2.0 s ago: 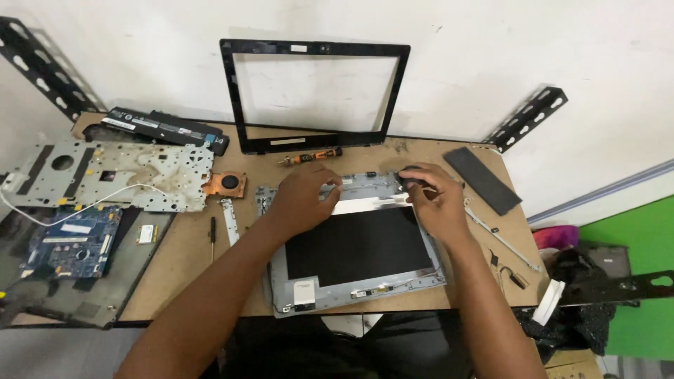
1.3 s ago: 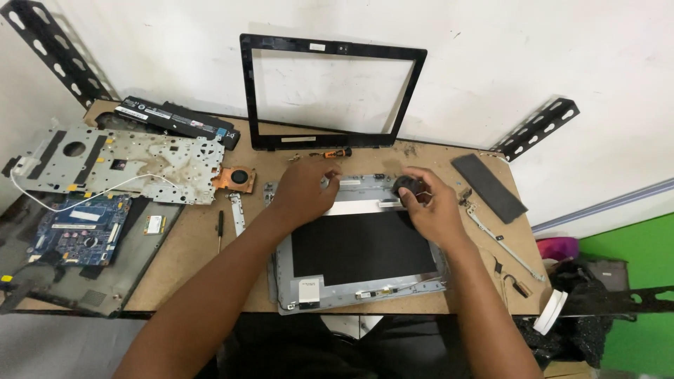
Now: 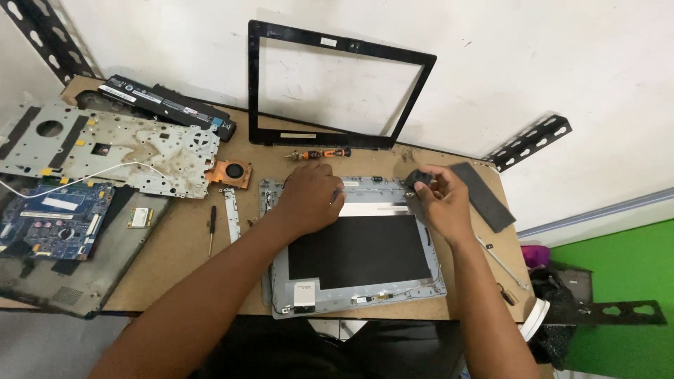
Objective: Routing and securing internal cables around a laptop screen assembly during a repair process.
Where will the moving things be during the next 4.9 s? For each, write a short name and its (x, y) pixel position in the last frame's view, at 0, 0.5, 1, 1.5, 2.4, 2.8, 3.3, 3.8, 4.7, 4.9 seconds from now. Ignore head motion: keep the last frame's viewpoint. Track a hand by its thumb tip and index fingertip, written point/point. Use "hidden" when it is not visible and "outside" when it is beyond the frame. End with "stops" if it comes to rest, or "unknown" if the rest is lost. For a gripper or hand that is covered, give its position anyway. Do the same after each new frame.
crumpled dark gray wiping cloth: (418, 181) (420, 194) (421, 212) (429, 193) (420, 202) (402, 207) (411, 205) (383, 212) (387, 201) (368, 209)
right hand: (422, 186)/(422, 171) (420, 198)/(425, 183) (418, 221)/(415, 203) (426, 198)/(429, 182) (412, 205)/(410, 195) (395, 211)/(392, 203) (402, 205)/(395, 197) (379, 218)/(374, 208) (383, 204)/(376, 196) (364, 217)/(358, 208)

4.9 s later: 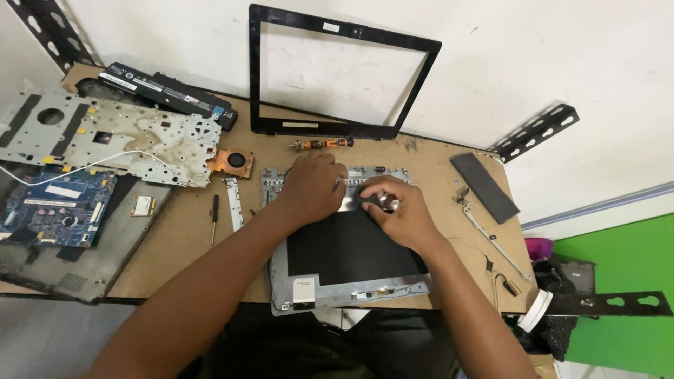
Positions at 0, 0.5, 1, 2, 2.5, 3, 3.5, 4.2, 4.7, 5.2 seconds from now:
crumpled dark gray wiping cloth: (370, 198) (389, 186) (362, 181) (351, 173) (284, 182) (287, 191) (269, 173) (240, 155) (304, 151) (439, 157)
thin display cable with connectors: (468, 243) (468, 243) (468, 243) (468, 243) (468, 243) (468, 243) (468, 243) (443, 254) (443, 252) (444, 248)
left hand: (343, 182)/(342, 181) (343, 179)/(344, 174) (366, 194)/(359, 173) (360, 180)/(359, 172) (284, 183)/(282, 179) (286, 201)/(287, 194) (271, 177)/(276, 175) (250, 165)/(247, 160) (321, 160)/(328, 152) (442, 164)/(452, 145)
right hand: (365, 206)/(360, 197) (385, 192)/(377, 175) (365, 188)/(361, 164) (416, 232)/(418, 223) (422, 244)/(422, 236) (423, 243)/(422, 236) (428, 240)/(426, 234) (463, 269)/(450, 253) (431, 290)/(421, 281) (431, 289)/(422, 275)

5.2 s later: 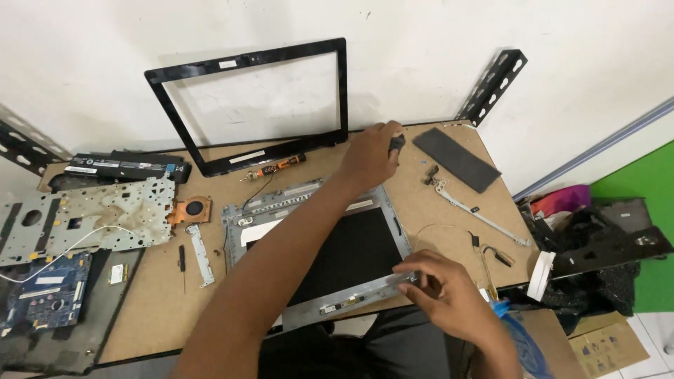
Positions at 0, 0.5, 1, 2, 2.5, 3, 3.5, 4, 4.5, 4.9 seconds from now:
thin display cable with connectors: (418, 236) (422, 238) (438, 239) (427, 257) (432, 268) (426, 272) (426, 268) (419, 265) stops
left hand: (396, 150)/(401, 129) (422, 162)/(410, 118) (287, 159)/(298, 150) (325, 289)/(322, 282) (373, 311)/(368, 292) (365, 300)/(368, 291) (363, 299)/(369, 293) stops
right hand: (399, 285)/(389, 272) (409, 268)/(406, 263) (445, 243)/(429, 238) (429, 269)/(412, 253) (423, 277)/(422, 276) (417, 283)/(425, 282) (416, 274)/(423, 277) (410, 270)/(418, 271) (410, 270)/(419, 273) (412, 273)/(421, 276)

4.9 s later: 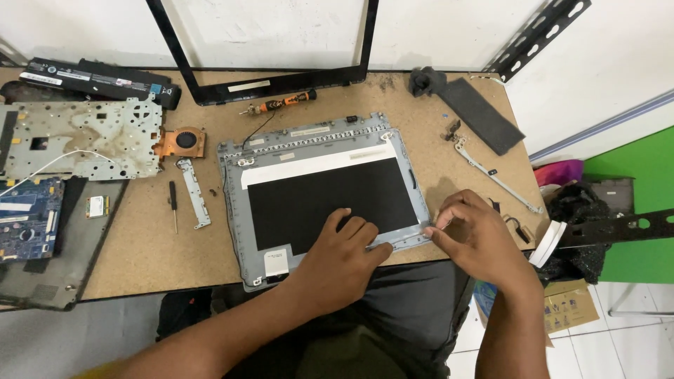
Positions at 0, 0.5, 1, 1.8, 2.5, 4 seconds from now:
left hand: (375, 254)/(386, 249) (375, 255)/(386, 248) (374, 255)/(389, 247) (378, 258)/(387, 252) (383, 260)/(393, 251) (388, 262)/(396, 248)

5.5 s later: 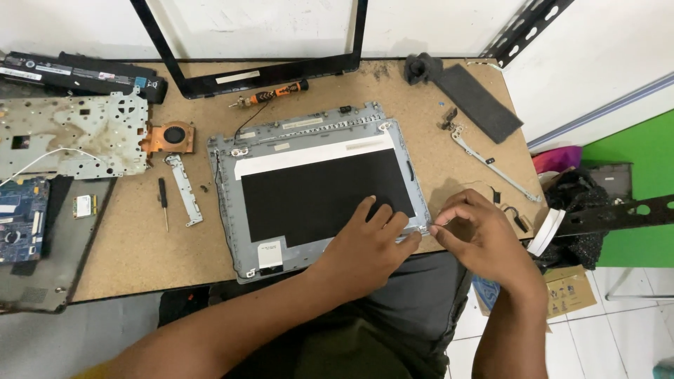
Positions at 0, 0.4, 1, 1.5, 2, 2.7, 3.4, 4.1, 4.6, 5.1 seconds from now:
thin display cable with connectors: (438, 224) (438, 225) (439, 224) (440, 223) (439, 223) (437, 222) (435, 219) (429, 203) (429, 203) (434, 200)
left hand: (399, 244)/(409, 238) (403, 244)/(413, 238) (402, 241)/(412, 233) (396, 243)/(408, 236) (397, 244)/(408, 236) (388, 244)/(405, 239) (378, 240)/(398, 228) (369, 247)/(374, 239) (373, 247)/(379, 239) (372, 245)/(374, 243)
right hand: (433, 232)/(434, 227) (434, 231)/(436, 226) (432, 231)/(436, 227) (433, 231)/(435, 228) (432, 228)/(434, 225) (428, 227)/(432, 228) (428, 230)/(428, 221) (395, 250)/(381, 237) (390, 246)/(387, 241) (399, 246)/(401, 236)

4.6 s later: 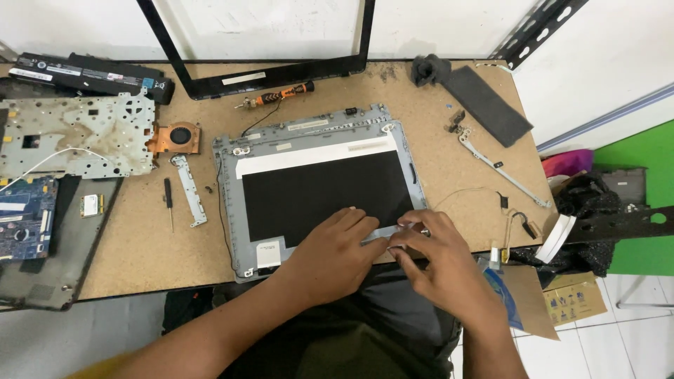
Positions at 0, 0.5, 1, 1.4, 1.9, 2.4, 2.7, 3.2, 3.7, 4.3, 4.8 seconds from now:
thin display cable with connectors: (435, 207) (440, 204) (439, 205) (439, 204) (444, 202) (444, 201) (444, 200) (438, 228) stops
left hand: (377, 251)/(384, 243) (376, 249)/(378, 247) (374, 248)/(383, 246) (373, 247)/(390, 243) (374, 253)/(385, 243) (378, 249)/(390, 244) (377, 249)/(390, 244) (378, 253)/(391, 243) (391, 250)/(392, 245) (408, 245)/(415, 239) (411, 243)/(417, 239)
right hand: (394, 250)/(391, 246) (403, 251)/(405, 240) (403, 249)/(401, 241) (402, 251)/(397, 245) (412, 247)/(403, 237) (412, 246)/(403, 238) (413, 246)/(406, 239) (431, 244)/(426, 234) (435, 231)/(422, 221) (433, 233)/(429, 220) (435, 234)/(428, 223)

